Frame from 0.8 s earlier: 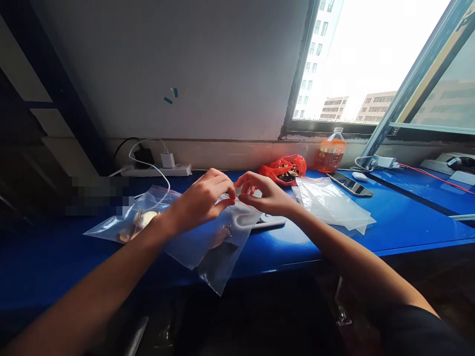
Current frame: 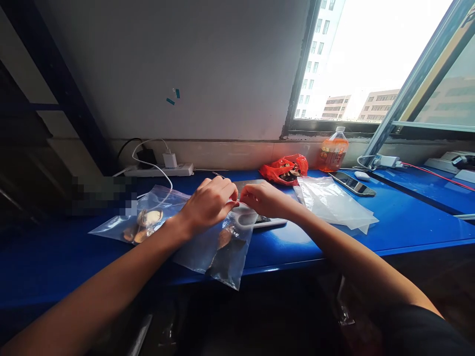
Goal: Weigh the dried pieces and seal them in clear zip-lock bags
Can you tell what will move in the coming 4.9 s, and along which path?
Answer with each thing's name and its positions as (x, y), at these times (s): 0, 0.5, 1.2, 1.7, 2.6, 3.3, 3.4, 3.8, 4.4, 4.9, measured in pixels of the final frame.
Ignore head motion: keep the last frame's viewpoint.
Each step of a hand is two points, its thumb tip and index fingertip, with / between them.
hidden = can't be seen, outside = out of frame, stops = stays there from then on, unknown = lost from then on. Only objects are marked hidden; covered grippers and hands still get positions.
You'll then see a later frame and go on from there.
clear zip-lock bag: (229, 242) (227, 241) (224, 242) (224, 252) (227, 251) (234, 282) (235, 280) (236, 273) (240, 268) (237, 273)
left hand: (235, 203)/(233, 201) (236, 204)/(236, 200) (233, 203)/(232, 207) (234, 201)/(237, 204) (238, 194)/(240, 192) (238, 218)/(236, 222) (238, 218)/(235, 222) (237, 212)/(237, 216) (238, 208)/(238, 212) (239, 213)/(239, 216)
right hand: (244, 198)/(249, 205) (247, 194)/(252, 204) (242, 204)/(241, 205) (239, 212)/(248, 216) (240, 194)/(247, 203) (238, 218)/(249, 225) (239, 218)/(246, 225) (239, 217)/(246, 222) (242, 213)/(250, 220) (249, 220)/(249, 224)

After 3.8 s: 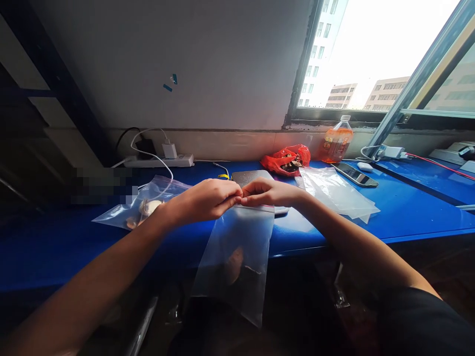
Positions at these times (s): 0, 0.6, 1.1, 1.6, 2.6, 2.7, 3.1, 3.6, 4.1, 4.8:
clear zip-lock bag: (237, 259) (241, 254) (238, 259) (237, 256) (232, 254) (232, 255) (235, 250) (241, 234) (236, 238) (237, 236)
left hand: (238, 201)/(238, 205) (239, 197)/(238, 201) (240, 201)/(240, 205) (240, 200)/(235, 204) (241, 207)/(240, 204) (241, 207)/(238, 205) (243, 204)/(236, 200) (238, 186)/(238, 188) stops
right hand: (240, 205)/(247, 210) (243, 201)/(251, 208) (250, 208)/(249, 213) (242, 209)/(251, 210) (243, 202)/(251, 209) (244, 203)/(252, 209) (244, 198)/(249, 204) (244, 179)/(255, 191) (243, 185)/(253, 194) (241, 184)/(251, 193)

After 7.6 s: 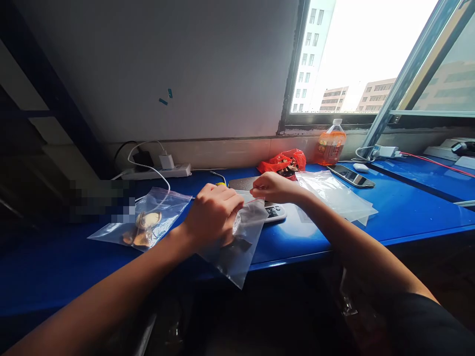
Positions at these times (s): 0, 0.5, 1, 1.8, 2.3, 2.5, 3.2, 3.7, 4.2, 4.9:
clear zip-lock bag: (234, 239) (237, 229) (237, 228) (239, 248) (238, 254) (237, 254) (232, 263) (225, 246) (213, 230) (205, 168)
left hand: (238, 207)/(240, 210) (223, 189)/(226, 190) (225, 188)/(227, 190) (236, 196)/(237, 197) (237, 196)/(236, 200) (236, 197)/(236, 198) (237, 205)/(232, 211) (221, 189)/(228, 183) (210, 179)/(213, 177) (169, 142)/(167, 148)
right hand: (253, 194)/(265, 197) (255, 170)/(254, 163) (249, 176)/(254, 184) (242, 190)/(238, 185) (241, 191)/(237, 189) (241, 193)/(236, 191) (240, 200)/(232, 196) (229, 195)/(241, 202) (228, 199)/(246, 204) (238, 174)/(240, 188)

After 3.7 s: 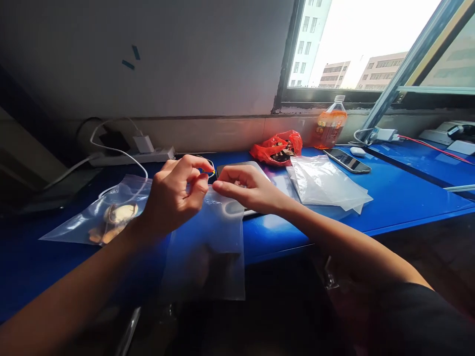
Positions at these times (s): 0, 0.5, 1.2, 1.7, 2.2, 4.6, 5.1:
clear zip-lock bag: (206, 247) (192, 230) (181, 154) (303, 93) (316, 119) (293, 33) (302, 77)
red plastic bag of dried pieces: (277, 148) (277, 148) (277, 148) (277, 148) (274, 141) (275, 113) (289, 122)
left hand: (203, 179)/(211, 173) (191, 167)/(194, 164) (125, 118)/(125, 127) (248, 129)/(244, 120) (265, 127)/(266, 123) (259, 57)/(259, 57) (266, 65)/(260, 55)
right hand: (210, 188)/(227, 196) (210, 192)/(232, 197) (222, 161)/(226, 177) (318, 110)/(320, 100) (334, 125)/(335, 115) (322, 35)/(314, 42) (333, 46)/(327, 50)

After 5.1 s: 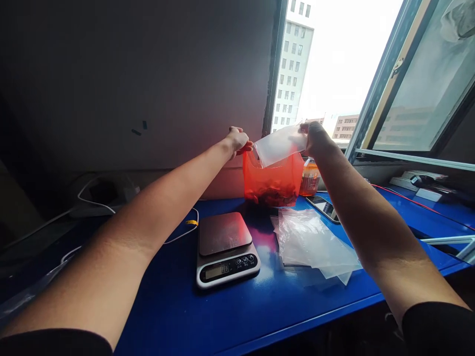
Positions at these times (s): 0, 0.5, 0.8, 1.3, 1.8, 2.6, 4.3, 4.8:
clear zip-lock bag: (281, 145) (290, 157) (298, 166) (226, 205) (224, 319) (233, 295) (206, 275) (211, 281)
red plastic bag of dried pieces: (272, 180) (268, 195) stops
left hand: (251, 139)/(247, 131) (258, 155)/(255, 153) (248, 170)/(243, 164) (211, 216)/(209, 214) (210, 269)/(224, 267) (217, 239)/(203, 251) (190, 218)/(179, 232) unknown

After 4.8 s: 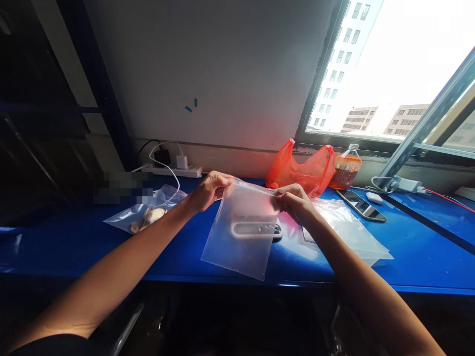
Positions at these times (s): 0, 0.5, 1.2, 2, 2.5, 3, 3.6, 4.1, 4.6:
clear zip-lock bag: (243, 227) (243, 226) (247, 232) (250, 228) (251, 267) (253, 268) (246, 263) (238, 248) (221, 227)
right hand: (276, 198)/(281, 210) (276, 199)/(276, 211) (273, 199)/(275, 211) (272, 196)/(273, 207) (284, 217)/(268, 228) (253, 219)/(262, 230) (257, 213)/(263, 224) (256, 210)/(260, 221) (258, 210)/(261, 219)

